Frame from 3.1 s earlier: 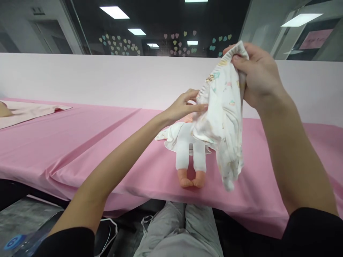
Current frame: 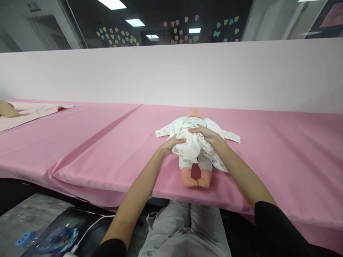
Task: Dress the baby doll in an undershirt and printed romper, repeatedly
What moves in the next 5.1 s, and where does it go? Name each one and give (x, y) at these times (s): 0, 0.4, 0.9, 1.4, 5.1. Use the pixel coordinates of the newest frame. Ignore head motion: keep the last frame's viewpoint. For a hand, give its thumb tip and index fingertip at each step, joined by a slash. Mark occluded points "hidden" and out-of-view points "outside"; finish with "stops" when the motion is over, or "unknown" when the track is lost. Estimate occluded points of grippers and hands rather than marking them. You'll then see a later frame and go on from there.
left hand: (188, 139)/(190, 133) (186, 131)/(192, 131) (183, 134)/(184, 132) (181, 129)/(185, 128) (175, 130)/(179, 133)
right hand: (187, 131)/(184, 129) (193, 143)/(193, 134) (187, 134)/(185, 129) (186, 125)/(188, 126) (176, 166)/(175, 162)

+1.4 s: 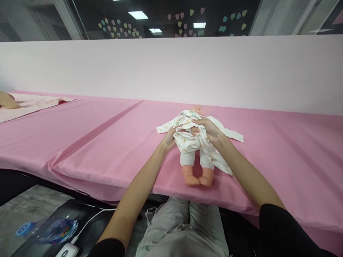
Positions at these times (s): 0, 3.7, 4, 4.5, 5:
white printed baby pants: (193, 137) (196, 145) (198, 150) (198, 149) (200, 154)
left hand: (183, 126)/(187, 125) (176, 127)/(180, 130) (185, 128)/(184, 132) (197, 123)/(199, 125) (200, 136)/(202, 135)
right hand: (189, 121)/(191, 123) (177, 164)/(175, 160) (190, 169)/(174, 160) (197, 146)/(193, 139) (202, 137)/(199, 137)

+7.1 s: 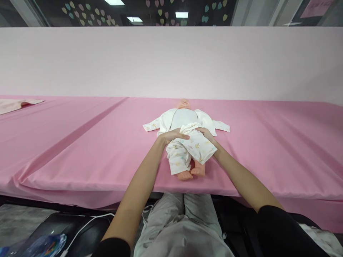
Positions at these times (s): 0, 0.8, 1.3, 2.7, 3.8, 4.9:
left hand: (191, 139)/(195, 134) (188, 130)/(192, 131) (188, 131)/(192, 128) (192, 143)/(194, 134) (190, 137)/(191, 139) (185, 137)/(187, 133)
right hand: (192, 130)/(189, 129) (190, 127)/(188, 125) (189, 128)/(187, 126) (192, 142)/(187, 131) (188, 131)/(189, 125) (201, 161)/(194, 153)

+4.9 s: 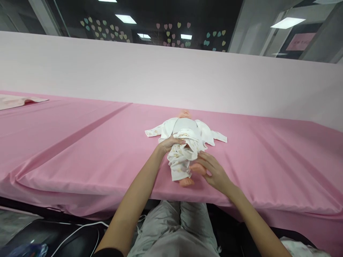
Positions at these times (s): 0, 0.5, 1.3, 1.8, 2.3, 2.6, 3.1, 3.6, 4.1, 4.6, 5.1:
white printed baby pants: (183, 153) (185, 155) (185, 154) (187, 155) (187, 156) (186, 154) (184, 158) (187, 159) (187, 159) (186, 159) (189, 158)
left hand: (186, 144)/(188, 141) (189, 158)/(191, 151) (190, 149)/(184, 146) (193, 158)/(195, 151) (190, 143)/(191, 138) (186, 142)/(189, 138) (185, 152)/(191, 147) (184, 151)/(194, 138) (187, 155)/(197, 137) (188, 150)/(195, 133) (191, 146)/(195, 134)
right hand: (201, 168)/(194, 160) (198, 133)/(200, 121) (192, 151)/(195, 129) (188, 146)/(195, 130) (193, 146)/(193, 135) (191, 147)/(190, 142) (192, 153)/(193, 149) (193, 153)/(186, 139) (196, 166)/(187, 136) (197, 164)/(188, 134) (197, 158)/(191, 133)

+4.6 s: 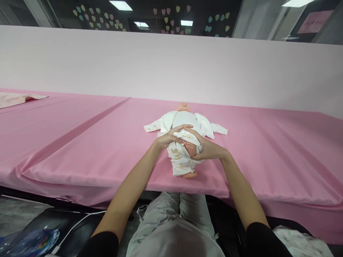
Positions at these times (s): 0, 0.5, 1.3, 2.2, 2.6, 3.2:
white printed baby pants: (183, 152) (185, 151) (191, 149) stops
left hand: (184, 143)/(192, 127) (188, 140)/(192, 127) (187, 133)/(188, 133) (184, 139)/(186, 135) (188, 134)/(187, 139) (184, 133)/(173, 136)
right hand: (194, 157)/(185, 128) (193, 152)/(187, 127) (201, 129)/(202, 134) (197, 137)/(197, 136) (197, 138)/(200, 136) (200, 132)/(208, 137)

